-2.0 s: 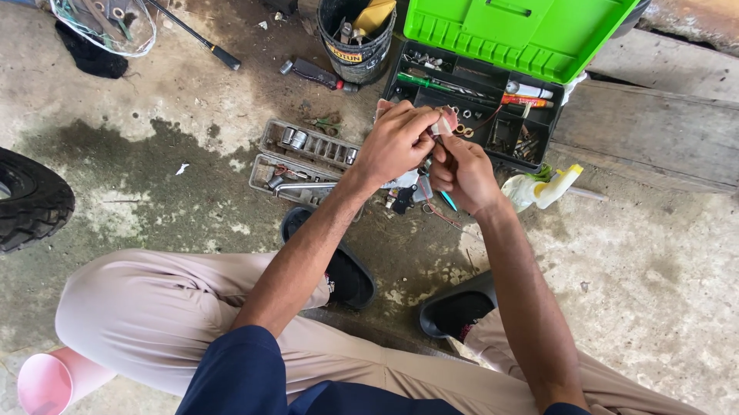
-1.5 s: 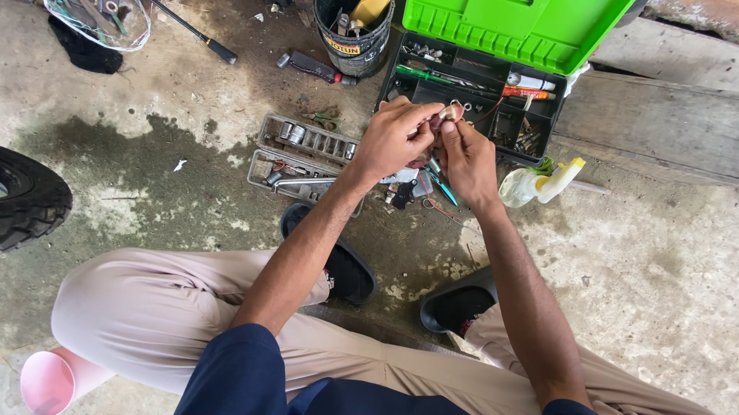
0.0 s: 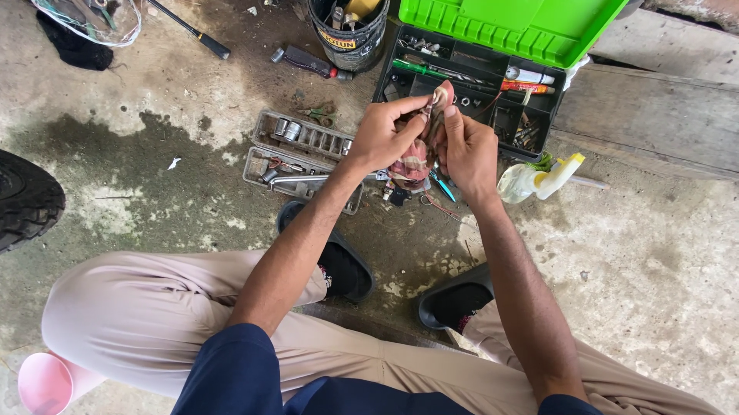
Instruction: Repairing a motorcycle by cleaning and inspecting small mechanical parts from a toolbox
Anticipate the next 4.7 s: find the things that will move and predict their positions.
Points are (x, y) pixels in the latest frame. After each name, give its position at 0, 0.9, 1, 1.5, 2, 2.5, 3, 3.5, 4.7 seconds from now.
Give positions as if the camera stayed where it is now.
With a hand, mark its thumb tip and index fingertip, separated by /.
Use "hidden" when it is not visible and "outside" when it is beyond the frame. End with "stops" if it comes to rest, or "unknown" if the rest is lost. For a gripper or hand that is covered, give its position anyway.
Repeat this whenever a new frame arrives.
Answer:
pink patterned rag: (415, 157) (420, 159) (428, 157) (518, 161) (558, 215) (532, 206) (533, 187) (484, 184) (480, 182)
small shiny metal part: (432, 115) (432, 124) (440, 123) (579, 124) (637, 197) (593, 185) (591, 156) (527, 162) (509, 155)
left hand: (425, 125)/(438, 103) (428, 127)/(435, 118) (435, 125)/(444, 117) (575, 127)/(585, 130) (624, 195)/(634, 194) (583, 184)/(598, 183) (574, 153)/(585, 149) (513, 162)/(526, 162) (500, 158)/(519, 157)
right hand: (452, 106)/(436, 144) (448, 122)/(440, 157) (454, 122)/(447, 157) (588, 119)/(585, 159) (641, 207)/(615, 211) (592, 205)/(572, 196) (588, 174)/(563, 184) (519, 165)/(506, 184) (501, 159)/(494, 159)

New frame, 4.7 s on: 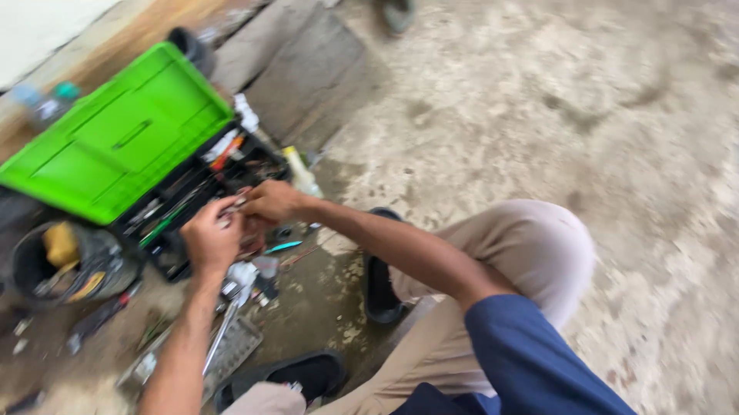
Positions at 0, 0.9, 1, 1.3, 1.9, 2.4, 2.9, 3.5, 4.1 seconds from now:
pink patterned rag: (251, 234) (230, 229) (232, 229) (222, 235) (225, 245) (216, 240) (219, 237) (216, 239) (202, 245)
small shiny metal part: (238, 203) (220, 194) (223, 193) (221, 201) (217, 215) (202, 196) (198, 203) (198, 197) (188, 204)
left hand: (233, 213)/(237, 200) (211, 205)/(211, 189) (214, 206)/(212, 188) (208, 207)/(211, 194) (203, 211)/(212, 208) (181, 204)/(185, 188) (189, 212)/(189, 195) (188, 205)/(184, 192) (176, 214)/(178, 197)
right hand: (239, 210)/(244, 211) (234, 191)/(240, 206) (236, 191)/(242, 206) (230, 194)/(241, 210) (225, 211)/(246, 225) (225, 188)/(228, 206) (213, 201)/(215, 209) (211, 195)/(213, 208) (206, 199)/(212, 220)

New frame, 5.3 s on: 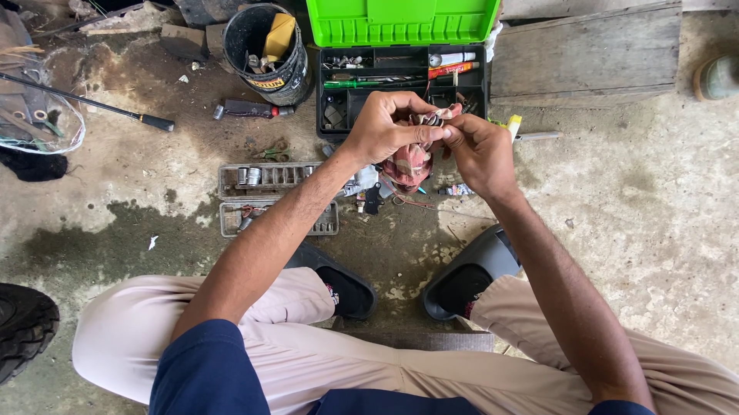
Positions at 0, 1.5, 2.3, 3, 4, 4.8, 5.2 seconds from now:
pink patterned rag: (410, 161) (406, 161) (382, 170) (379, 193) (328, 179) (334, 175) (341, 188)
small shiny metal part: (435, 121) (435, 118) hidden hidden (346, 124) hidden hidden
left hand: (444, 132)/(441, 111) (429, 122)/(438, 111) (412, 121)/(407, 136) (403, 148)/(403, 163) (351, 131)/(354, 108) (341, 129)/(346, 142) (365, 142)/(366, 161)
right hand: (441, 127)/(438, 136) (433, 131)/(444, 141) (424, 133)/(421, 133) (409, 155)/(410, 151) (358, 121)/(359, 119) (337, 133)/(337, 132) (369, 155)/(368, 149)

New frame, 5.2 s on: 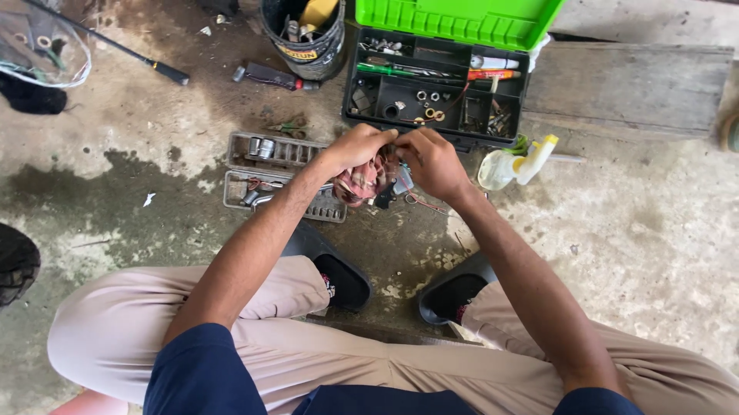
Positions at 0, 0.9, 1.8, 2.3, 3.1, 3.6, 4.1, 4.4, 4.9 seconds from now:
pink patterned rag: (363, 180) (392, 179) (465, 201) (474, 200) (461, 197) (463, 118) (362, 126) (333, 119) (347, 112)
dark threaded bolt: hidden hidden hidden hidden hidden (444, 97) (407, 97) (380, 98) (326, 99)
left hand: (395, 136)/(391, 155) (422, 149)/(418, 156) (482, 151)/(483, 145) (489, 127)/(492, 105) (500, 132)/(500, 119) (451, 104)/(447, 92) (348, 113)/(339, 109) (320, 102)/(315, 105) (309, 80)/(327, 122)
right hand: (399, 151)/(399, 145) (471, 158)/(464, 152) (473, 182)/(465, 187) (484, 184)/(471, 187) (472, 178)/(466, 189) (489, 107)/(474, 109) (361, 94)/(367, 112) (328, 87)/(332, 97) (358, 91)/(345, 88)

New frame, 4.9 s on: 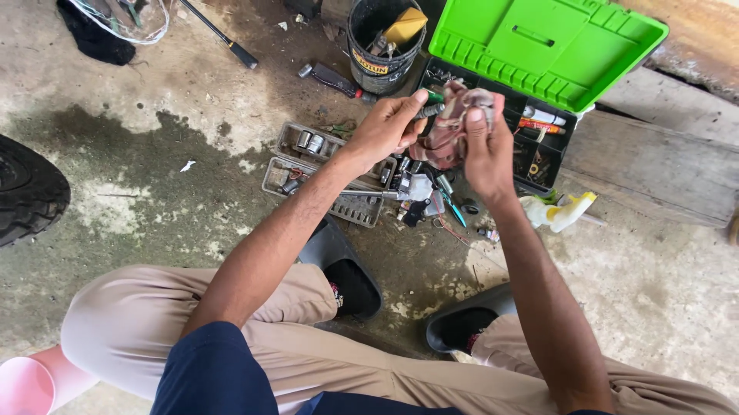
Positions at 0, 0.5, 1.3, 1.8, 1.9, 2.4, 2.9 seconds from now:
pink patterned rag: (450, 127) (459, 138) (460, 174) (467, 170) (468, 174) (472, 167) (474, 171)
dark threaded bolt: (431, 111) hidden hidden (469, 131) (467, 136) (463, 132) (459, 127)
left hand: (423, 91)/(422, 132) (452, 104)/(445, 132) (467, 147)/(443, 140) (473, 139)/(453, 139) (469, 148)/(453, 139) (471, 130)/(443, 137) (463, 136)/(454, 124)
right hand: (471, 110)/(453, 105) (459, 130)/(459, 101) (469, 128)/(468, 158) (481, 122)/(476, 151) (473, 123)/(469, 156) (484, 119)/(491, 150) (491, 111)/(471, 139)

